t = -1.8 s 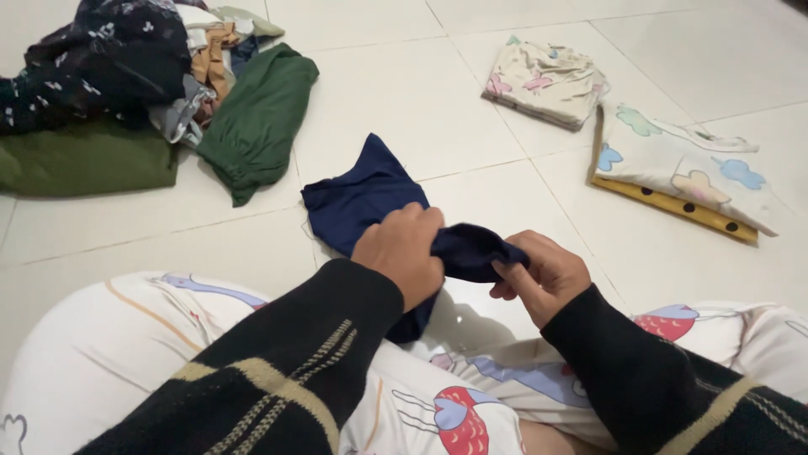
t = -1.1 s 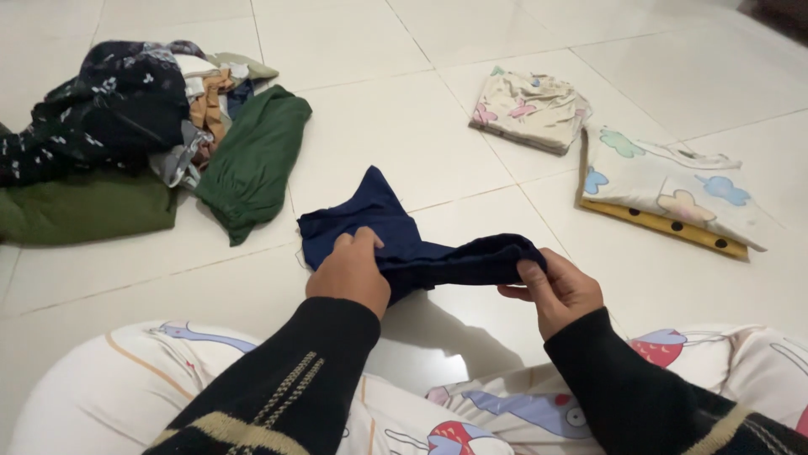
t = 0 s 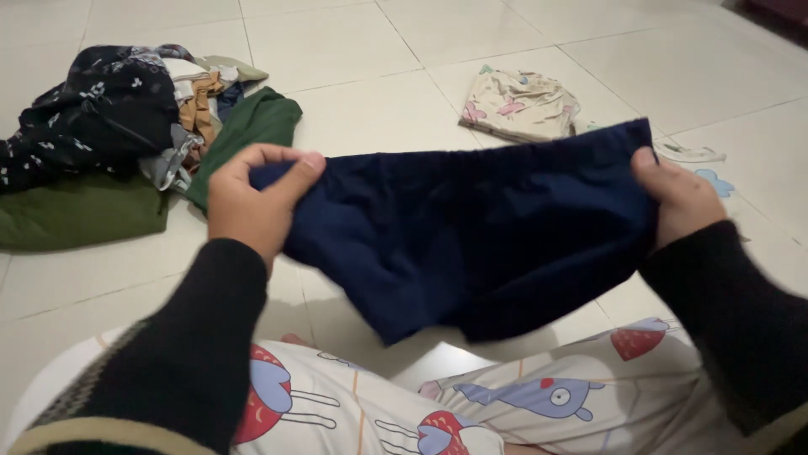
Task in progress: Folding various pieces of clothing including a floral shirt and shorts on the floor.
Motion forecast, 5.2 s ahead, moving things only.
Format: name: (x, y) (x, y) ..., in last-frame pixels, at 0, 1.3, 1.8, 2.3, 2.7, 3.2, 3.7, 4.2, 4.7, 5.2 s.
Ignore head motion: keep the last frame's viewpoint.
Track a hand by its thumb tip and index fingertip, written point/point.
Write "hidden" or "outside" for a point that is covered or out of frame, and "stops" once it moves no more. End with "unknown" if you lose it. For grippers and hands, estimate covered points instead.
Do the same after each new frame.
navy blue shorts: (461, 234) (456, 245) (450, 254) (450, 254) (446, 236) (444, 232) (454, 241) stops
left hand: (317, 164)/(302, 168) (324, 292)/(350, 282) (338, 299)/(357, 288) (379, 282)/(408, 277) (428, 293)/(447, 284) (439, 294)/(465, 260) (436, 286)/(446, 269) (427, 270)/(438, 255) (427, 255)/(423, 244) (417, 238)/(410, 229)
right hand: (640, 156)/(623, 169) (599, 286)/(576, 286) (587, 305)/(571, 304) (527, 298)/(509, 288) (484, 288)/(466, 282) (473, 285)/(468, 266) (482, 280)/(493, 258) (443, 332)/(464, 287) (479, 317)/(481, 296) (500, 277)/(505, 267)

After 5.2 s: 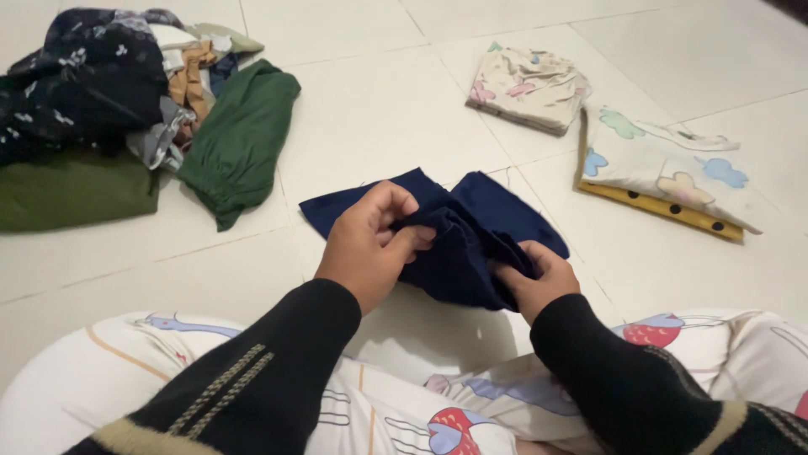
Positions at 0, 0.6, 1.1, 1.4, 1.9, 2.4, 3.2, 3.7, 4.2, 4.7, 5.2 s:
navy blue shorts: (457, 238) (454, 208) (481, 164) (479, 168) (469, 176) (498, 162) (493, 162) (498, 114) (462, 212) (459, 124) (442, 261)
left hand: (420, 231)/(413, 221) (422, 90)/(401, 91) (423, 14)/(402, 29) (417, 26)/(389, 42) (394, 44)/(371, 47) (410, 80)/outside (376, 28)/(387, 18) outside (376, 74)/(366, 73) (374, 161)/(375, 149) (380, 337)/(375, 324)
right hand: (502, 270)/(507, 259) (591, 161)/(584, 153) (676, 84)/(626, 86) (643, 137)/(651, 99) (605, 119)/(602, 86) (628, 78)/(611, 8) outside (630, 5)/outside (560, 74)/(556, 92) (569, 183)/(556, 156) (525, 348)/(506, 318)

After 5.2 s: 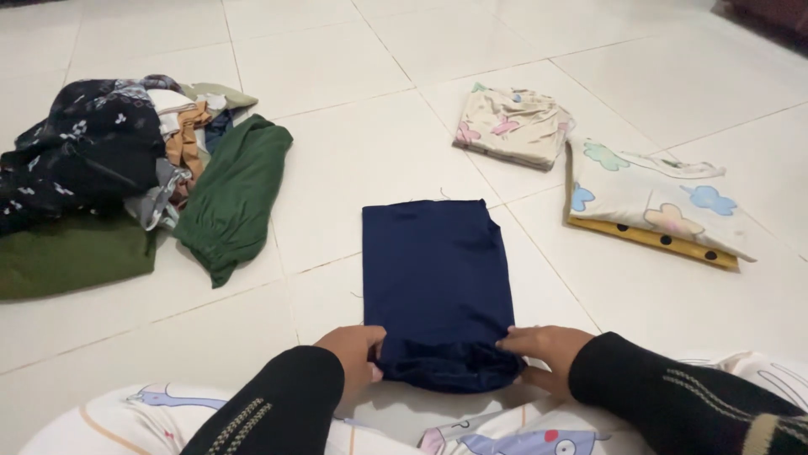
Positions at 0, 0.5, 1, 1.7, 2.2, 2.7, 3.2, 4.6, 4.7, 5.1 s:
navy blue shorts: (437, 293) (442, 317) (443, 297) (444, 278) (442, 282) (437, 272) stops
left hand: (377, 375)/(373, 362) (372, 392)/(366, 380) (375, 315)/(370, 307) (391, 242)/(387, 239) (389, 280)/(374, 254) (447, 287)/(434, 246) (426, 287)/(403, 243) (428, 270)/(418, 233) stops
right hand: (525, 379)/(505, 347) (516, 384)/(512, 382) (510, 322)/(492, 309) (502, 246)/(495, 244) (485, 301)/(492, 224) (448, 302)/(451, 251) (443, 303)/(457, 241) (438, 305)/(443, 249) (439, 300)/(441, 245) (466, 212)/(479, 175)

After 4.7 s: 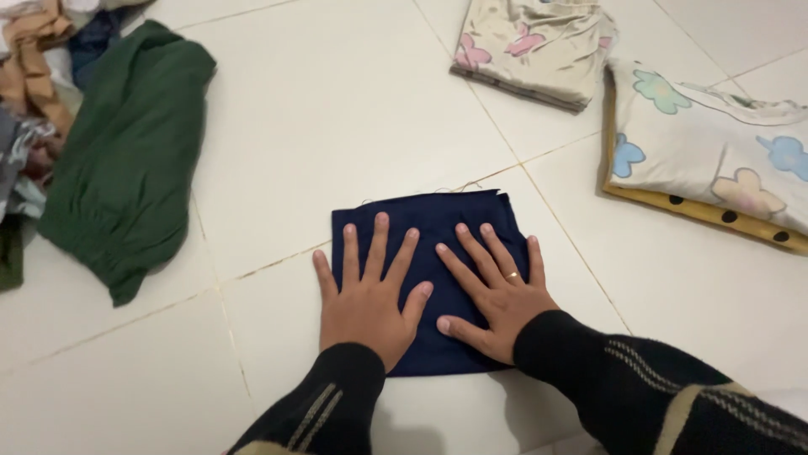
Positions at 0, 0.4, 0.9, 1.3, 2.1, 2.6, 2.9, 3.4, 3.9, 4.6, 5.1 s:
navy blue shorts: (432, 278) (432, 278) (432, 278) (432, 278) (432, 278) (376, 304) (351, 333) (354, 330) (354, 335) (492, 230) (519, 192)
folded cream floral shorts: (532, 47) (532, 47) (532, 47) (538, 41) (529, 55) (532, 134) (518, 197) (523, 212) stops
left hand: (427, 286)/(411, 231) (427, 290)/(411, 234) (427, 289)/(411, 233) (424, 294)/(409, 236) (421, 290)/(405, 232) (358, 307)/(342, 245) (336, 336)/(314, 279) (282, 324)/(212, 320) (281, 317)/(255, 312) (413, 171)/(391, 138) (447, 178)/(413, 153)
right hand: (440, 323)/(445, 245) (478, 188)/(498, 129) (497, 127)/(515, 80) (508, 135)/(523, 102) (497, 142)/(503, 127) (506, 245)/(518, 206) (488, 323)/(507, 269) (428, 318)/(459, 269) (405, 313)/(417, 293) (576, 228)/(565, 175) (575, 214)/(580, 185)

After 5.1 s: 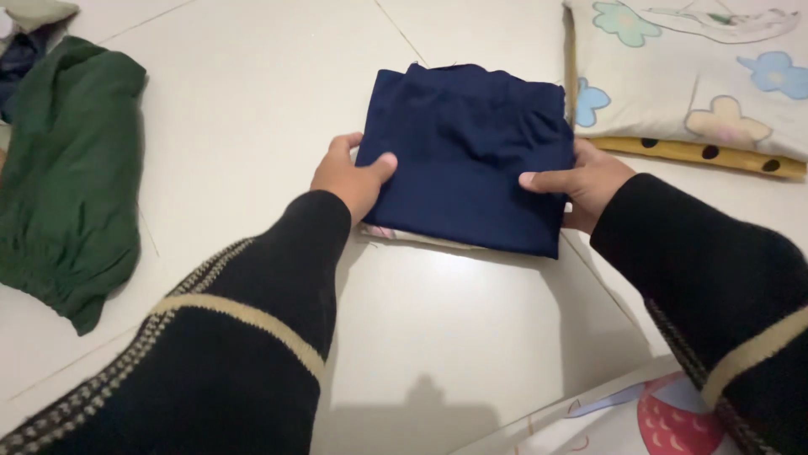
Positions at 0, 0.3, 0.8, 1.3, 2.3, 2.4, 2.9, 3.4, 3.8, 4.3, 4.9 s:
navy blue shorts: (465, 161) (471, 156) (466, 162) (460, 156) (457, 155) (459, 160) (466, 138) (462, 84) (465, 69) (458, 65) (478, 39)
folded cream floral shorts: (423, 240) (423, 240) (423, 240) hidden hidden hidden hidden (420, 154) (422, 135) (422, 137) (437, 103)
left hand: (389, 156)/(357, 136) (390, 163)/(365, 130) (377, 184)/(351, 141) (464, 146)/(445, 89) (442, 199)/(417, 137) (410, 241)/(378, 184) (366, 278)/(337, 230) stops
right hand: (522, 176)/(534, 144) (537, 167)/(556, 121) (525, 211)/(577, 118) (471, 168)/(488, 92) (446, 209)/(458, 123) (434, 258)/(435, 161) (447, 236)/(430, 160) (447, 169)/(430, 97) (451, 150)/(436, 78) (443, 155)/(438, 87) (472, 110)/(461, 67)

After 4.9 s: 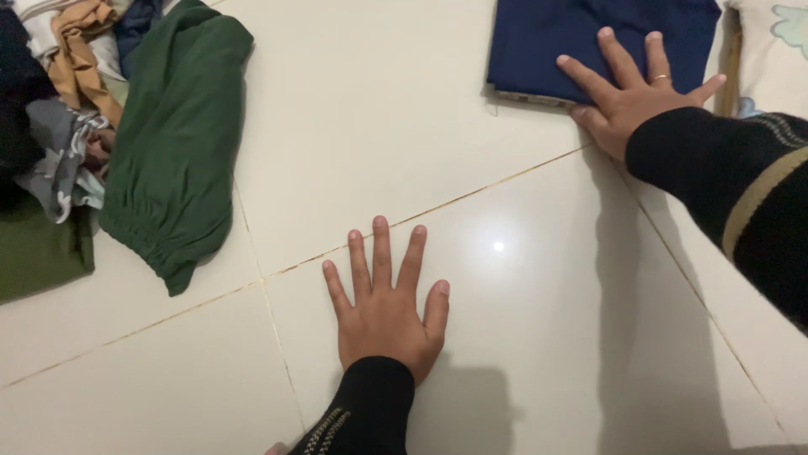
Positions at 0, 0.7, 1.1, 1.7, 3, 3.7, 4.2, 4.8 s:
folded cream floral shorts: (530, 99) (573, 108) (573, 108) (573, 108) (573, 108) (573, 108) (573, 108) hidden
dark green elastic-waist shorts: (177, 143) (177, 143) (177, 143) (177, 143) (38, 187) (15, 320) (264, 364) (358, 307)
left hand: (439, 285)/(415, 227) (434, 284)/(409, 226) (432, 287)/(410, 228) (272, 247)/(233, 204) outside (85, 319)/(19, 192) unknown
right hand: (576, 113)/(571, 62) (516, 198)/(532, 135) (453, 340)/(482, 233) (457, 437)/(470, 282) (452, 427)/(460, 281) (224, 413)/(211, 241) (315, 422)/(335, 375) outside

